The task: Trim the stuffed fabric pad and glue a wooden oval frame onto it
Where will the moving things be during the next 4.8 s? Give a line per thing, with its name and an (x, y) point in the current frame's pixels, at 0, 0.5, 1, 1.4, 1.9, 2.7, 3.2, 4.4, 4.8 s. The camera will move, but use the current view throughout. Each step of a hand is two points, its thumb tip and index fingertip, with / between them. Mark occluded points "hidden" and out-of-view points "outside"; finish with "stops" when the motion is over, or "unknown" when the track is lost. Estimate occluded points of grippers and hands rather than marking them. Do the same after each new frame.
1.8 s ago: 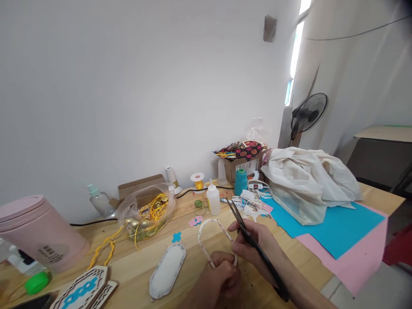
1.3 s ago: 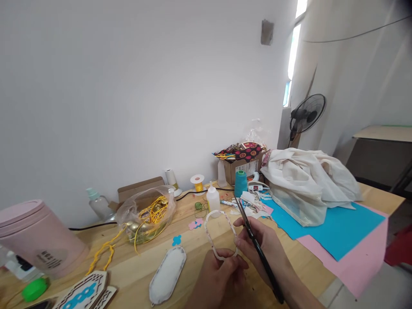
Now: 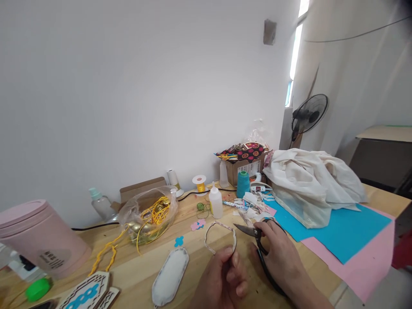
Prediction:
black scissors: (262, 244) (266, 244) (264, 247) (263, 259) (263, 259) (259, 256) (261, 245) (255, 250) (254, 252)
left hand: (233, 246)/(234, 264) (234, 245)/(233, 265) (238, 252)/(238, 274) (233, 249)/(234, 268) (235, 249)/(236, 268) (234, 248)/(238, 269) (234, 248)/(236, 269) (233, 246)/(234, 269) (234, 248)/(236, 272)
right hand: (259, 244)/(250, 233) (262, 242)/(255, 231) (268, 247)/(258, 238) (265, 258)/(252, 251) (267, 263)/(252, 252) (265, 254)/(255, 250) (264, 245)/(257, 239) (259, 256)/(245, 240) (260, 257)/(249, 249)

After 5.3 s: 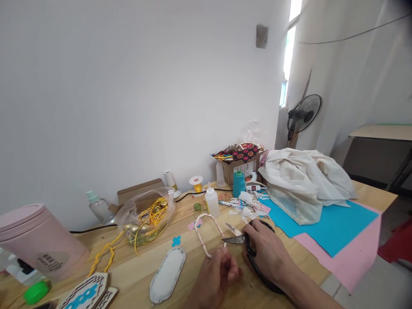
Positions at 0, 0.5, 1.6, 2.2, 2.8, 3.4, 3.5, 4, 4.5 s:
wooden oval frame: (210, 237) (221, 243) (212, 237) (225, 243) (215, 238) (214, 236) (213, 237) (213, 237) (211, 234)
black scissors: (251, 247) (255, 239) (250, 250) (253, 239) (254, 254) (253, 250) (253, 249) (252, 246) (250, 248)
left hand: (230, 244)/(231, 268) (237, 251)/(239, 284) (229, 246)/(228, 275) (239, 259)/(227, 281) (227, 243)/(228, 264) (229, 242)/(229, 263) (230, 243)/(229, 263) (235, 248)/(233, 270) (226, 239)/(224, 260)
right hand: (253, 248)/(246, 242) (254, 236)/(248, 228) (252, 248)/(245, 243) (233, 238)/(228, 228) (262, 258)/(249, 250) (258, 247)/(250, 245) (258, 246)/(250, 243) (259, 236)/(251, 232) (256, 248)/(247, 244)

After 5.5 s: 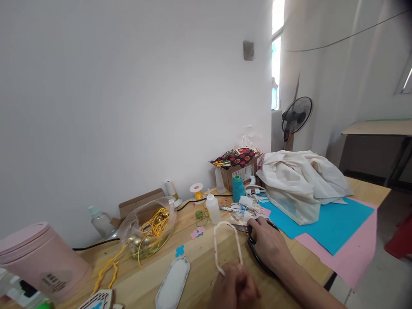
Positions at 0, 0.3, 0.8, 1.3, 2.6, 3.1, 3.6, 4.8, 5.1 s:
wooden oval frame: (228, 250) (220, 244) (227, 252) (218, 245) (218, 249) (221, 249) (222, 252) (216, 247) (214, 244)
black scissors: (252, 239) (257, 241) (254, 242) (256, 254) (254, 250) (252, 249) (252, 242) (260, 256) (261, 247)
left hand: (239, 257)/(239, 283) (231, 254)/(229, 273) (244, 260)/(239, 279) (230, 247)/(233, 277) (231, 249)/(233, 284) (235, 250)/(234, 286) (235, 253)/(237, 288) (231, 252)/(231, 281) (229, 249)/(229, 280)
right hand: (257, 238)/(247, 230) (248, 232)/(242, 225) (234, 238)/(230, 228) (260, 259)/(247, 243) (257, 255)/(246, 242) (256, 254)/(247, 244) (258, 247)/(247, 235) (258, 261)/(248, 254) (252, 253)/(251, 247)

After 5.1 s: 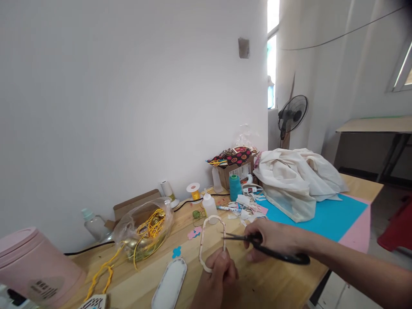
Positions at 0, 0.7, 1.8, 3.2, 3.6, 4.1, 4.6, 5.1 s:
wooden oval frame: (212, 245) (218, 247) (230, 263) (214, 245) (214, 243) (216, 247) stops
black scissors: (259, 246) (243, 236) (240, 244) (254, 242) (251, 247) (253, 238) (249, 246) (254, 231)
left hand: (227, 249)/(228, 281) (228, 249)/(236, 274) (240, 277)/(245, 264) (229, 248)/(227, 242) (229, 246)/(228, 241) (234, 251)/(232, 246) (231, 245)/(232, 247) (235, 251)/(233, 244)
right hand: (251, 252)/(249, 246) (224, 238)/(223, 228) (230, 240)/(222, 237) (257, 242)/(245, 230) (256, 242)/(244, 233) (258, 235)/(248, 224) (252, 247)/(244, 241) (256, 230)/(249, 221)

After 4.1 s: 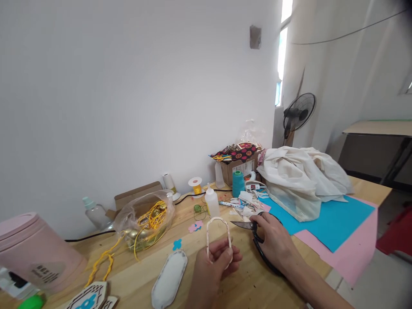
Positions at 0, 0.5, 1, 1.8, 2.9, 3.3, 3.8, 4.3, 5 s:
wooden oval frame: (219, 241) (218, 240) (221, 242) (228, 234) (221, 236) (221, 236) (232, 240) (222, 235) (221, 237)
black scissors: (256, 234) (252, 243) (257, 228) (255, 229) (254, 228) (254, 233) (257, 225) (253, 233) (254, 229)
left hand: (238, 247)/(235, 241) (235, 241)/(235, 242) (239, 246)/(237, 240) (243, 230)/(244, 233) (239, 232)/(235, 225) (236, 232)/(232, 224) (246, 238)/(242, 230) (235, 233)/(231, 223) (238, 236)/(234, 226)
right hand: (261, 232)/(251, 221) (255, 243)/(247, 237) (259, 227)/(253, 218) (257, 229)/(251, 222) (254, 226)/(249, 219) (254, 231)/(250, 226) (255, 224)/(252, 217) (256, 234)/(250, 226) (255, 228)/(251, 220)

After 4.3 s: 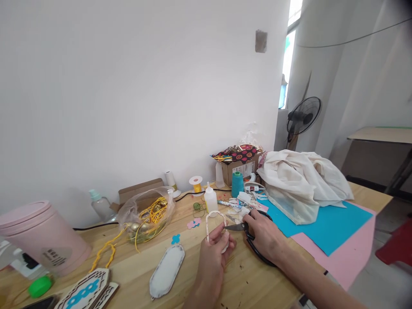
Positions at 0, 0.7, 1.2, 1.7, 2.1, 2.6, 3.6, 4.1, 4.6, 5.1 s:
wooden oval frame: (218, 233) (217, 234) (221, 235) (220, 234) (221, 234) (223, 236) (221, 235) (226, 239) (224, 238) (232, 246)
black scissors: (248, 233) (250, 229) (251, 229) (249, 231) (252, 230) (252, 226) (252, 227) (256, 223) (250, 231) (258, 227)
left hand: (230, 231)/(228, 222) (233, 234)/(230, 225) (236, 234)/(233, 227) (240, 236)/(236, 228) (235, 234)/(231, 226) (242, 239)/(240, 231) (235, 236)/(234, 227) (242, 242)/(241, 233) (239, 241)/(236, 227) (246, 254)/(246, 247)
right hand: (251, 233)/(246, 226) (251, 228)/(247, 220) (251, 229)/(248, 223) (252, 224)/(249, 220) (253, 229)/(248, 222) (255, 222)/(251, 217) (255, 223)/(249, 221) (255, 218)/(250, 211) (254, 228)/(243, 223) (244, 219)/(239, 211)

